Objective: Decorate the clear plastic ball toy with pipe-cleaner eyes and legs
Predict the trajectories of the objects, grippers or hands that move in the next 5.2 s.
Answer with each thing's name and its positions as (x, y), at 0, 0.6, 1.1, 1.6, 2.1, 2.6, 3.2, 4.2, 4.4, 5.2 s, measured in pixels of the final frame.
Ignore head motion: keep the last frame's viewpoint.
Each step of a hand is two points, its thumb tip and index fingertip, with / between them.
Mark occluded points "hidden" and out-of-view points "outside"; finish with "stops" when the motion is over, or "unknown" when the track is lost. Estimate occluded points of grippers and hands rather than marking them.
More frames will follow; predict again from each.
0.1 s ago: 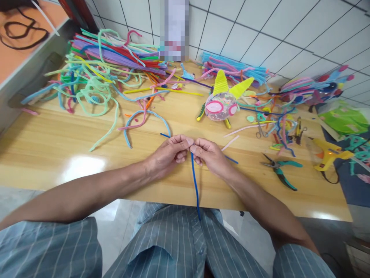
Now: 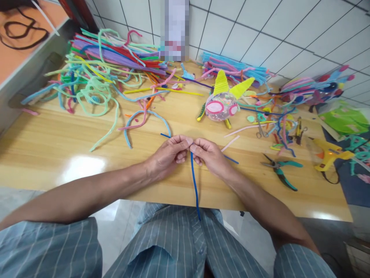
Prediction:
dark blue pipe cleaner: (195, 182) (200, 180) (219, 196) (196, 181) (217, 182) (205, 178) (194, 176) (225, 176) (213, 177) (217, 185)
left hand: (198, 141)/(188, 146) (201, 143)/(191, 147) (202, 145)/(194, 147) (200, 141)/(190, 148) (203, 145)/(192, 147) (198, 141)/(190, 147) (198, 142)/(190, 145) (201, 145)/(192, 146) (202, 147)/(192, 147) (204, 147)/(194, 149)
right hand: (188, 146)/(194, 153) (191, 147)/(197, 153) (194, 152)/(199, 154) (188, 149)/(194, 154) (195, 150)/(199, 154) (194, 146)/(198, 151) (191, 145)/(195, 152) (197, 146)/(204, 152) (194, 148)/(201, 154) (194, 150)/(203, 156)

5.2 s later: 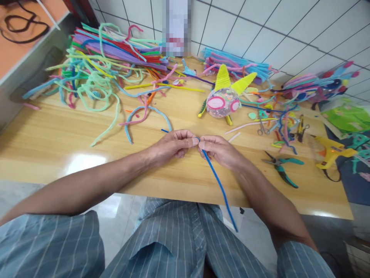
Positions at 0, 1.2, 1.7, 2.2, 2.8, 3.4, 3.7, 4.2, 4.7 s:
dark blue pipe cleaner: (218, 180) (210, 174) (201, 173) (208, 171) (209, 172) (188, 168) (206, 169) (191, 168) (213, 161)
left hand: (205, 141)/(195, 144) (203, 140)/(191, 143) (198, 129)/(191, 141) (204, 140)/(191, 145) (203, 137)/(192, 140) (199, 133)/(187, 144) (203, 136)/(192, 142) (202, 135)/(190, 143) (200, 131)/(190, 138)
right hand: (195, 145)/(204, 151) (194, 144)/(200, 148) (192, 145)/(199, 150) (193, 146)/(199, 149) (196, 148)/(202, 150) (189, 144)/(195, 150) (194, 145)/(201, 149) (189, 144)/(195, 151) (197, 142)/(203, 147)

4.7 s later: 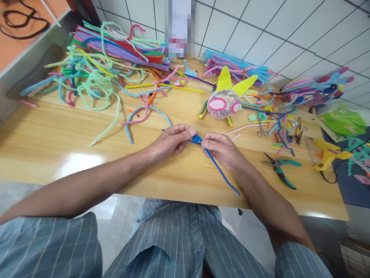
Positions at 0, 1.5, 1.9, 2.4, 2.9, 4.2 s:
dark blue pipe cleaner: (215, 162) (209, 132) (219, 126) (229, 109) (228, 105) (235, 137)
left hand: (203, 132)/(192, 139) (214, 132)/(202, 133) (231, 130)/(211, 131) (243, 105)/(218, 114) (237, 100)/(218, 109) (238, 114)/(215, 117)
right hand: (199, 143)/(204, 147) (214, 134)/(214, 134) (223, 123)/(223, 126) (230, 107)/(229, 110) (230, 105)/(228, 111) (218, 117)/(222, 119)

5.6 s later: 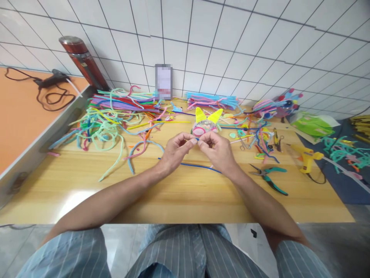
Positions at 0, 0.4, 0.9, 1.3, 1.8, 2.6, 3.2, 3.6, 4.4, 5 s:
dark blue pipe cleaner: (197, 140) (196, 139) (194, 139) (198, 141) (196, 139) (197, 139) (201, 154) (207, 159) (204, 157) (203, 155)

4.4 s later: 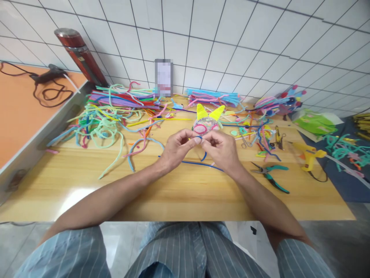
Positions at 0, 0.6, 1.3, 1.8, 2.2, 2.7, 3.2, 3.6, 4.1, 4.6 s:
dark blue pipe cleaner: (205, 154) (205, 153) (200, 140) (203, 153) (200, 151) (198, 137) stops
left hand: (205, 140)/(197, 141) (201, 137)/(194, 141) (201, 139)/(197, 142) (200, 136)/(194, 139) stops

